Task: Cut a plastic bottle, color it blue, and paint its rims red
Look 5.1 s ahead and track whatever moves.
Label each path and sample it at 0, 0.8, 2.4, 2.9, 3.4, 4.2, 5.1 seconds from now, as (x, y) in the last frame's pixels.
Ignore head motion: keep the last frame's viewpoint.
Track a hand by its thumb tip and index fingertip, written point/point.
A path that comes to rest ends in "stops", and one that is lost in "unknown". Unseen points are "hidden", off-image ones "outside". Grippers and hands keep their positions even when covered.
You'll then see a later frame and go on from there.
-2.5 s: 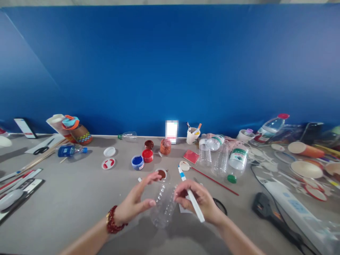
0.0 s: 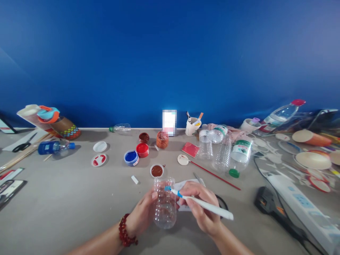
left hand: (158, 192)/(170, 184) (158, 193)/(170, 186) (161, 196)/(166, 189) (161, 197)/(166, 191) (161, 198)/(166, 186) (160, 199)/(165, 185) (164, 202)/(164, 188)
right hand: (188, 198)/(183, 198) (190, 198)/(185, 198) (186, 200)/(181, 202) (188, 199)/(182, 201) (187, 201)/(180, 203) stops

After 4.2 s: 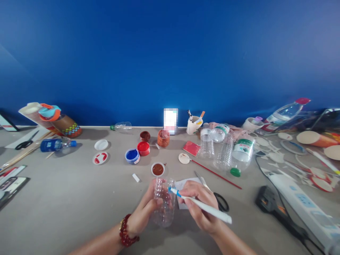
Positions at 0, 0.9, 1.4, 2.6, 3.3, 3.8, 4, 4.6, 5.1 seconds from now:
left hand: (161, 196)/(165, 183) (165, 200)/(165, 186) (165, 200)/(164, 186) (166, 202)/(165, 189) (163, 198)/(165, 189) (165, 199)/(165, 189) (166, 199)/(164, 189) (165, 200)/(163, 184) (162, 197)/(162, 184)

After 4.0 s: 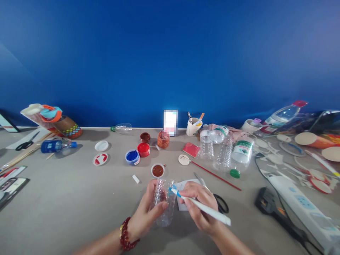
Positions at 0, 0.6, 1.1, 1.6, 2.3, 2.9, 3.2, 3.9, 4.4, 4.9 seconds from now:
left hand: (166, 200)/(165, 190) (166, 201)/(163, 185) stops

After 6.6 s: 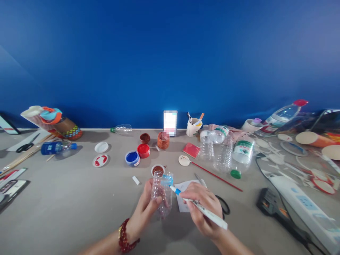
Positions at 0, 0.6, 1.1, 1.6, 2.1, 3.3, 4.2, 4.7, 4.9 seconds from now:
left hand: (159, 195)/(163, 189) (160, 195)/(163, 190) (161, 195)/(163, 189) (164, 200)/(162, 187) (161, 198)/(162, 186) (164, 200)/(159, 182) (165, 201)/(158, 183) (166, 203)/(159, 183) (167, 205)/(159, 184)

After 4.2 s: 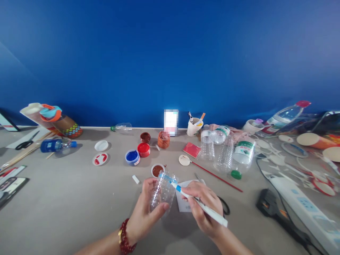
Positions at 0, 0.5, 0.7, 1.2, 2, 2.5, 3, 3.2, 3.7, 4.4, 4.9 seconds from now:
white marker with blue tip: (199, 203) (198, 204) (200, 208) (201, 209) (201, 209) (200, 211) (200, 212) (199, 211) (202, 202) (196, 188) (196, 191)
clear cut plastic bottle bottom: (163, 193) (163, 193) (164, 194) (164, 194) (164, 193) (164, 194) (163, 193) (163, 190) (161, 181) (161, 171) (162, 172)
left hand: (166, 201)/(159, 182) (167, 203)/(159, 183) (168, 205)/(160, 183) (167, 204)/(160, 183) (168, 203)/(160, 183) (168, 205)/(159, 185) (166, 203)/(158, 183) (164, 200)/(158, 181) (161, 187)/(157, 171) (163, 178)/(158, 163) (164, 180)/(157, 165)
right hand: (191, 197)/(183, 197) (191, 198)/(183, 198) (192, 198)/(183, 199) (193, 200)/(184, 200) (193, 199)/(184, 200) (192, 200)/(183, 201) (193, 200)/(184, 201) (193, 201)/(184, 200) (195, 195)/(185, 193) (190, 181)/(183, 179) (192, 183)/(184, 181)

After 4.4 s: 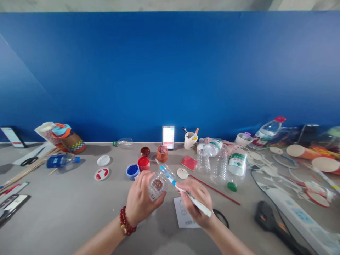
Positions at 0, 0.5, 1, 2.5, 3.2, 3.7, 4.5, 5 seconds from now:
left hand: (162, 189)/(157, 175) (162, 192)/(156, 176) (162, 192)/(156, 177) (160, 189)/(156, 177) (159, 189)/(156, 178) (158, 189)/(157, 179) (159, 189)/(159, 181) (159, 189)/(160, 181)

